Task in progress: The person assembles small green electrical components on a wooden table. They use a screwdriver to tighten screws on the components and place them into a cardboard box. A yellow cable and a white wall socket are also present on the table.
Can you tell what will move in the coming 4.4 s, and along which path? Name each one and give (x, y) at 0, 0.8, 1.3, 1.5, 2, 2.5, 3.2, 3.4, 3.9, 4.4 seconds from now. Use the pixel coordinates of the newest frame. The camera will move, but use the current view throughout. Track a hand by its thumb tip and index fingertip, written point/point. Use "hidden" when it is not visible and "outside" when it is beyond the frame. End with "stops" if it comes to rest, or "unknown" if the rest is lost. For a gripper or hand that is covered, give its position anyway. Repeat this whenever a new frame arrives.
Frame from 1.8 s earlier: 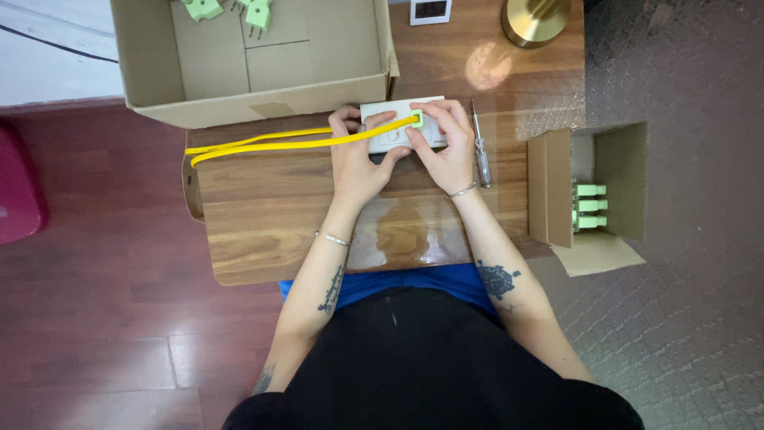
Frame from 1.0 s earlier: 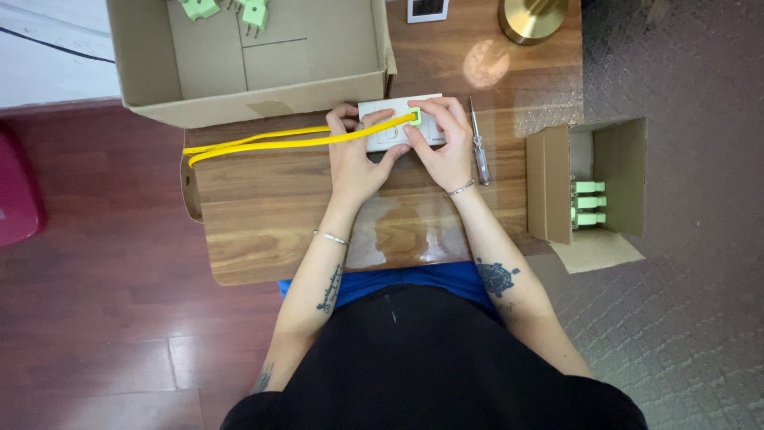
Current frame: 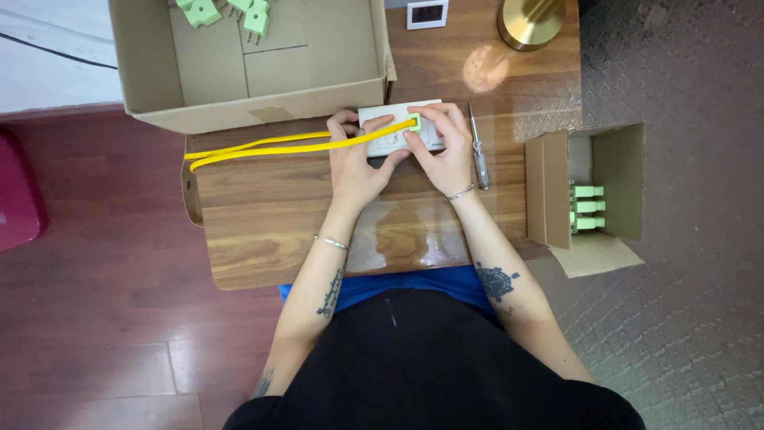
left hand: (409, 154)/(390, 118) (411, 152)/(397, 116) (405, 145)/(390, 109) (392, 131)/(380, 102) (394, 130)/(370, 104) (399, 133)/(380, 104) (414, 156)/(386, 110) stops

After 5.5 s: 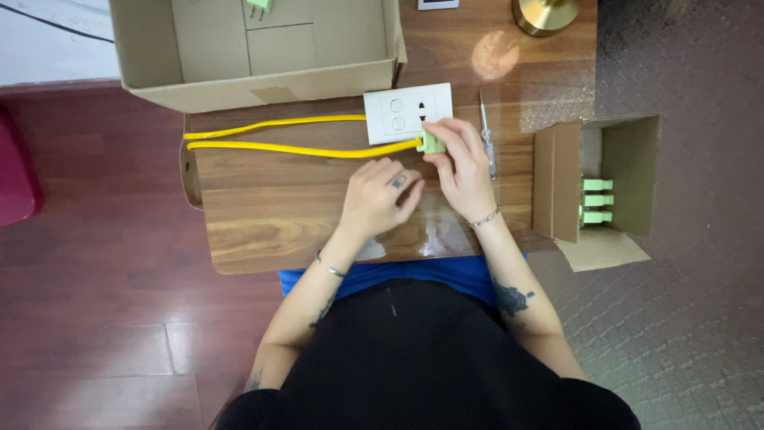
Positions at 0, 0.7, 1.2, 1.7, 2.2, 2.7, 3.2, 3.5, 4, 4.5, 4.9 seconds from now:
green plug with yellow cable: (431, 142) (422, 174) (417, 171) stops
clear-handled screwdriver: (487, 142) (487, 142) (487, 142) (485, 145) (496, 152) (458, 164) (442, 161) (436, 159) (424, 162) (432, 167) (433, 168)
left hand: (422, 183)/(418, 180) (415, 181)/(418, 168) stops
right hand: (423, 153)/(425, 126) (421, 186)/(430, 144) (471, 162)/(496, 141) (479, 157)/(497, 160) (495, 152)/(509, 152) (452, 162)/(466, 157) (428, 159)/(452, 154) (422, 153)/(446, 154) (411, 158)/(423, 151) (440, 163)/(421, 152) (419, 174)/(433, 162)

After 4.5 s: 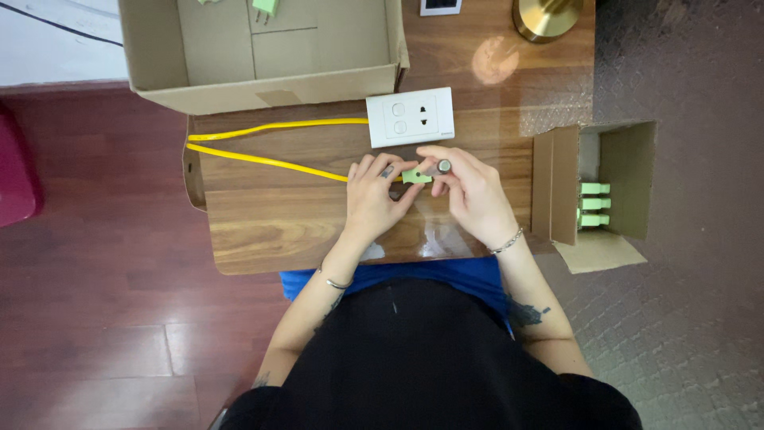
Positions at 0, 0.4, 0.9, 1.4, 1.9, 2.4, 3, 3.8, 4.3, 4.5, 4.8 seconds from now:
right hand: (442, 166)/(423, 155) (421, 176)/(435, 164) (436, 166)/(417, 154) (415, 185)/(420, 171) (415, 187)/(424, 167) (435, 171)/(417, 164) (415, 180)/(421, 167) (407, 194)/(421, 172) (417, 182)/(411, 172) (429, 172)/(410, 160) (404, 190)/(413, 163)

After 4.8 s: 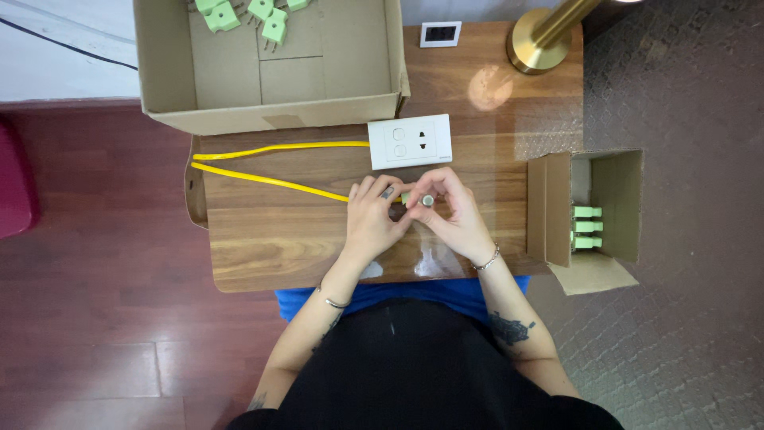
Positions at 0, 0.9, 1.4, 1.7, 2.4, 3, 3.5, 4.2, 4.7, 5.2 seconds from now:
clear-handled screwdriver: (424, 199) (429, 192) (431, 199) (429, 193) (427, 196) (431, 193) (491, 199) (478, 165) stops
right hand: (405, 212)/(414, 185) (420, 201)/(418, 168) (414, 204)/(424, 193) (424, 197)/(415, 187) (415, 203)/(418, 186) (425, 198)/(424, 184) (483, 199)/(496, 191) (480, 179)/(480, 175) (466, 183)/(463, 180) (440, 193)/(433, 186)

